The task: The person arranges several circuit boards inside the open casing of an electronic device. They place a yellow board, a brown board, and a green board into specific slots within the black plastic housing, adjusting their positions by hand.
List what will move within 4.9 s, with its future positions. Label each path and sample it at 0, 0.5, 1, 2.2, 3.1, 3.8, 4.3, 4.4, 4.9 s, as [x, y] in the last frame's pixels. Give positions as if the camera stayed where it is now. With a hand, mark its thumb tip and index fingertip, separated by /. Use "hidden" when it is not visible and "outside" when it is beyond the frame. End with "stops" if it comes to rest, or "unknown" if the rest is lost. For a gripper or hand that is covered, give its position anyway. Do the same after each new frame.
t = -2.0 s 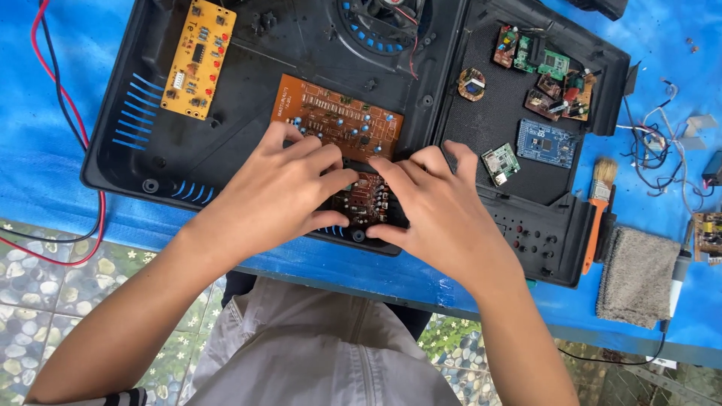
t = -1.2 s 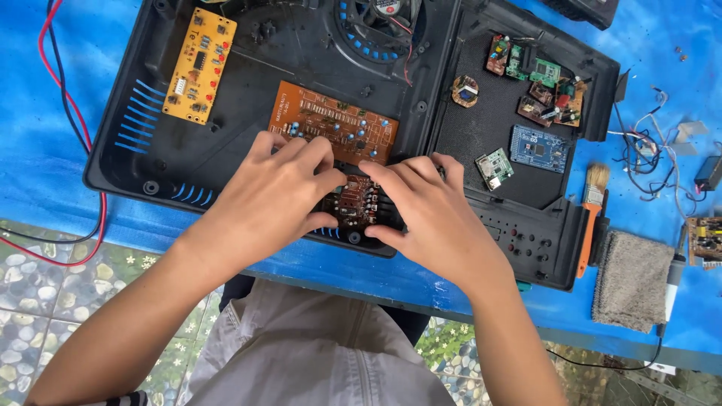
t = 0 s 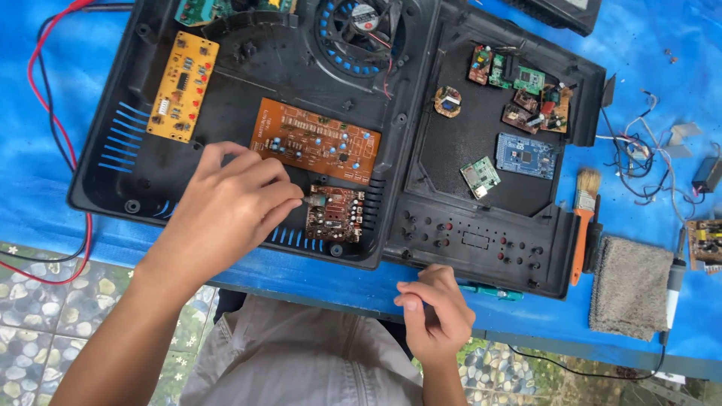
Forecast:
small green circuit board: [479, 177] [479, 177] [479, 177] [479, 177] [473, 151] [258, 193] [265, 197] [266, 197] [274, 198]
blue circuit board: [526, 156] [526, 156] [526, 156] [522, 174] stops
left hand: [298, 196]/[292, 203] [287, 206]/[287, 201] [300, 194]/[301, 192] [164, 191]/[180, 185] [168, 193]/[187, 190] [166, 188]/[188, 183] [165, 189]/[188, 182] [166, 189]/[190, 182] [171, 191]/[191, 184]
right hand: [410, 299]/[400, 290] [416, 297]/[403, 289] [537, 176]/[543, 143] [520, 177]/[527, 154] [493, 157]/[488, 155] [257, 209]/[266, 213] [271, 206]/[254, 178] [274, 209]/[253, 180] [287, 198]/[253, 177]

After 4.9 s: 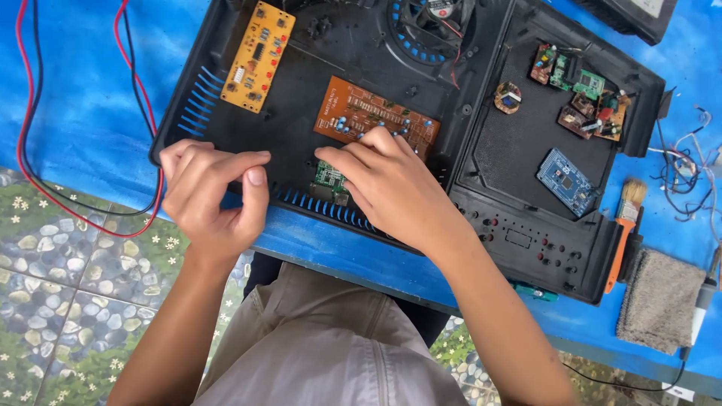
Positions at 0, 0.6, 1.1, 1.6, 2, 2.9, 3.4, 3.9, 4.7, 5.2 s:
narrow dark brown circuit board: [576, 122] [576, 122] [576, 122] [576, 122] [576, 122] [592, 121] [595, 117] [416, 168] [408, 181] [414, 165]
left hand: [254, 163]/[269, 158] [252, 162]/[265, 160] [328, 227]/[321, 194] [335, 232]/[338, 191] [329, 229]/[337, 187] [327, 226]/[331, 188] [330, 229]/[332, 190] [345, 249]/[339, 181] [329, 238]/[329, 180] [325, 241]/[325, 175]
right hand: [348, 182]/[320, 158] [396, 166]/[392, 132] [576, 210]/[566, 201] [547, 213]/[550, 190] [619, 149]/[615, 137] [602, 139]/[610, 131] [619, 146]/[631, 135] [455, 175]/[455, 156] [444, 192]/[443, 173] [447, 180]/[448, 163]

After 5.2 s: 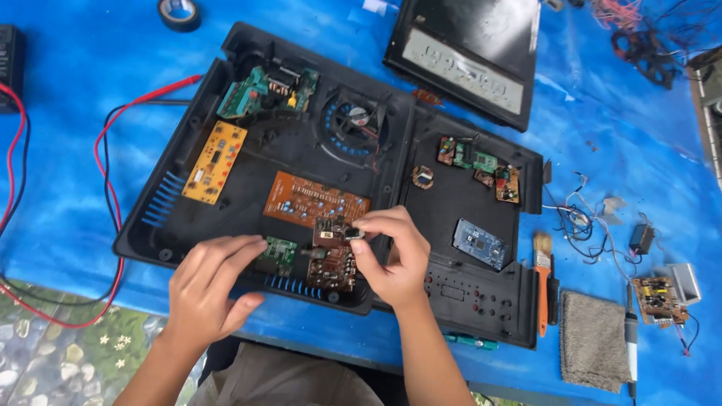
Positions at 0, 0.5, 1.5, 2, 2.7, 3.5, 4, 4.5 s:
narrow dark brown circuit board: [335, 232] [313, 250] [162, 212] [154, 215] [175, 218] [324, 178] [356, 175] [358, 173]
left hand: [260, 301]/[264, 247] [310, 274]/[297, 236] [149, 230]/[135, 200] [143, 232]/[130, 203] [162, 236]/[154, 204] [312, 189]/[318, 166] [345, 179]/[350, 160] [344, 169]/[344, 163]
right hand: [357, 241]/[358, 229] [335, 256]/[336, 244] [358, 251]/[357, 237] [363, 249]/[359, 238] [368, 246]/[359, 239] [320, 295]/[350, 303] [326, 288]/[353, 298] [327, 281]/[358, 295]

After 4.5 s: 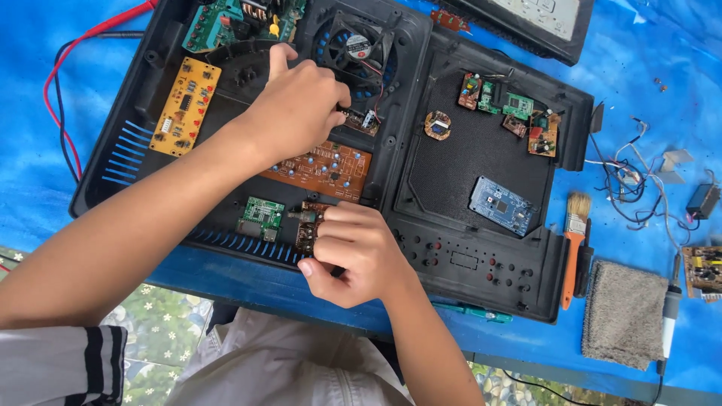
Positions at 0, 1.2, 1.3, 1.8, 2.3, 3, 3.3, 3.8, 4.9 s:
narrow dark brown circuit board: [358, 120] [359, 125] [359, 126] [359, 129] [362, 123] [360, 123] [364, 127] [350, 106] [347, 113]
left hand: [341, 115]/[341, 107] [343, 111]/[355, 104] [347, 109]/[356, 103] [357, 122]/[343, 102] [357, 114]/[331, 100] [346, 102]/[343, 109] [350, 118]/[347, 111] [349, 88]/[353, 91] [323, 112]/[338, 95]

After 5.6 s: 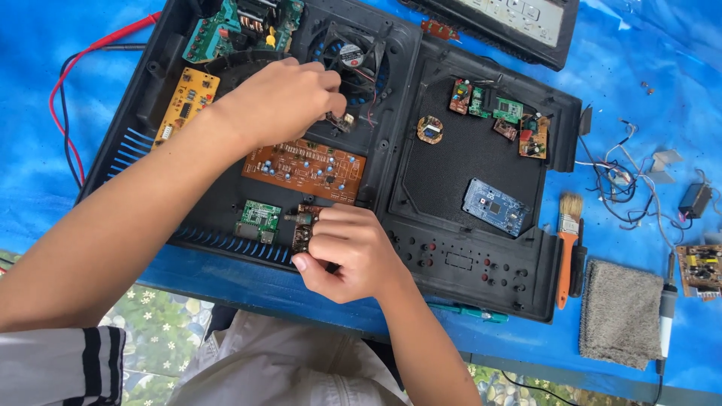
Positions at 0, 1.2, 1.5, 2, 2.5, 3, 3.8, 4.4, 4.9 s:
narrow dark brown circuit board: [338, 120] [359, 140] [358, 138] [359, 138] [359, 140] [360, 139] [358, 142] [360, 134] [360, 134]
left hand: [298, 109]/[335, 113] [355, 140]/[363, 129] [360, 130]/[363, 119] [361, 131]/[364, 125] [362, 131]/[366, 127] [361, 127]/[363, 122] [362, 135]/[370, 126] [304, 120]/[330, 102] [259, 200]/[278, 181]
right hand: [298, 251]/[337, 267] [298, 250]/[337, 271] [298, 250]/[335, 271] [299, 250]/[336, 272] [297, 249]/[336, 271] [299, 249]/[335, 270] [295, 255]/[335, 275] [322, 275]/[358, 285] [357, 192]/[354, 197]

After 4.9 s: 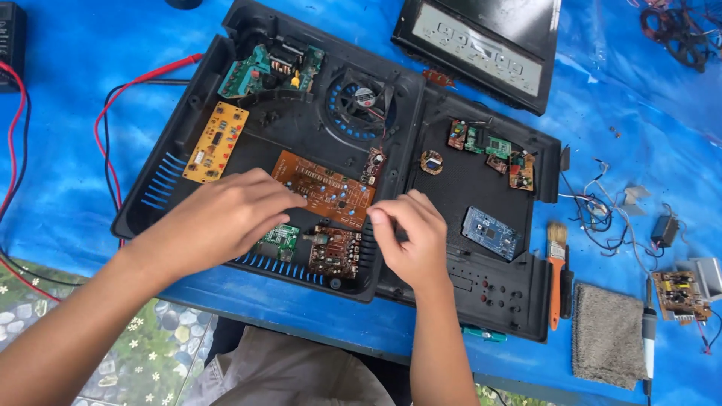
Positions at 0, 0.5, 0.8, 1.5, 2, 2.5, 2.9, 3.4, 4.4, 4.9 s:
left hand: [286, 220]/[303, 203] [290, 205]/[306, 169] [299, 203]/[309, 176] [293, 215]/[305, 189] [286, 205]/[303, 187] [283, 203]/[302, 190] [283, 206]/[299, 189] [279, 208]/[298, 186] [277, 204]/[292, 185] [277, 202]/[293, 186]
right hand: [376, 214]/[371, 219] [410, 194]/[387, 195] [415, 197]/[391, 198] [412, 199]/[389, 201] [409, 200]/[387, 203] [410, 200]/[388, 203] [407, 175]/[404, 159] [379, 160]/[382, 133] [373, 174]/[374, 138] [376, 174]/[373, 145]

